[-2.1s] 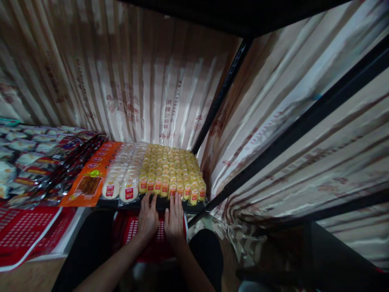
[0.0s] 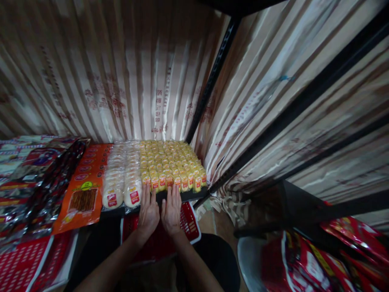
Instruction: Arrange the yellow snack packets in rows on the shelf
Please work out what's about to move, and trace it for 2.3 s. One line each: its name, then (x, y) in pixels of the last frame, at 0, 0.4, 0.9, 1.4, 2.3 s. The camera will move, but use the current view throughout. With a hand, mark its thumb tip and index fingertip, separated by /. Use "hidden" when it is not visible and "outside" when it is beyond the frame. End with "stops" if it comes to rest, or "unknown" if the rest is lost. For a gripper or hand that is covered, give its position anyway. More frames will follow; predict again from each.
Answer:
left hand: (154, 203)/(156, 189) (158, 207)/(163, 194) (173, 211)/(178, 199) (175, 209)/(182, 196) (195, 231)/(193, 219)
right hand: (166, 201)/(170, 187) (170, 199)/(174, 186) (180, 199)/(183, 186) (194, 198)/(198, 186) (192, 227)/(188, 213)

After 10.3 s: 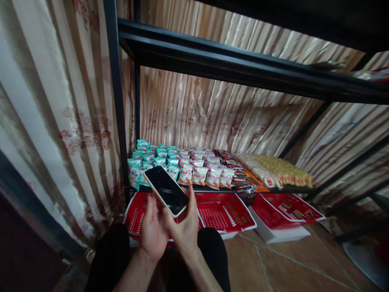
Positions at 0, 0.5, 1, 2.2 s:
smartphone in a white case: (166, 191) (168, 206) (173, 210) (161, 210)
left hand: (153, 198)/(159, 187) (161, 211)/(170, 203) (164, 209)/(176, 203) (154, 208)/(162, 204)
right hand: (167, 207)/(192, 186) (167, 235)/(187, 207) (193, 214)/(188, 202) (180, 210)/(173, 204)

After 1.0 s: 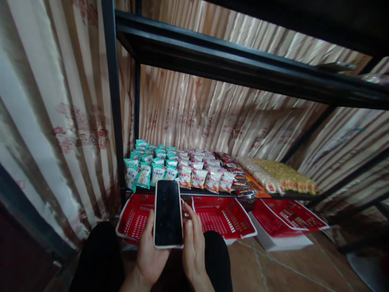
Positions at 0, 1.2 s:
smartphone in a white case: (168, 214) (155, 213)
left hand: (158, 212)/(171, 207) (147, 211)/(156, 207)
right hand: (189, 219)/(184, 206) (175, 214)/(169, 207)

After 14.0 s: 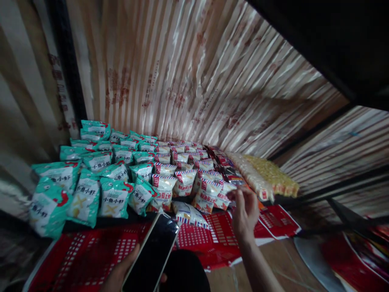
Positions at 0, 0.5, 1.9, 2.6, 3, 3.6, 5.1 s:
smartphone in a white case: (152, 254) (155, 272) outside outside outside hidden hidden
white and orange snack bag with striped edge: (190, 216) (193, 210) (184, 201) stops
left hand: (140, 247)/(157, 251) (149, 257)/(165, 264) (124, 285)/outside outside outside unknown
right hand: (237, 194)/(234, 193) (193, 223)/(204, 210) (184, 226)/(195, 209) outside unknown

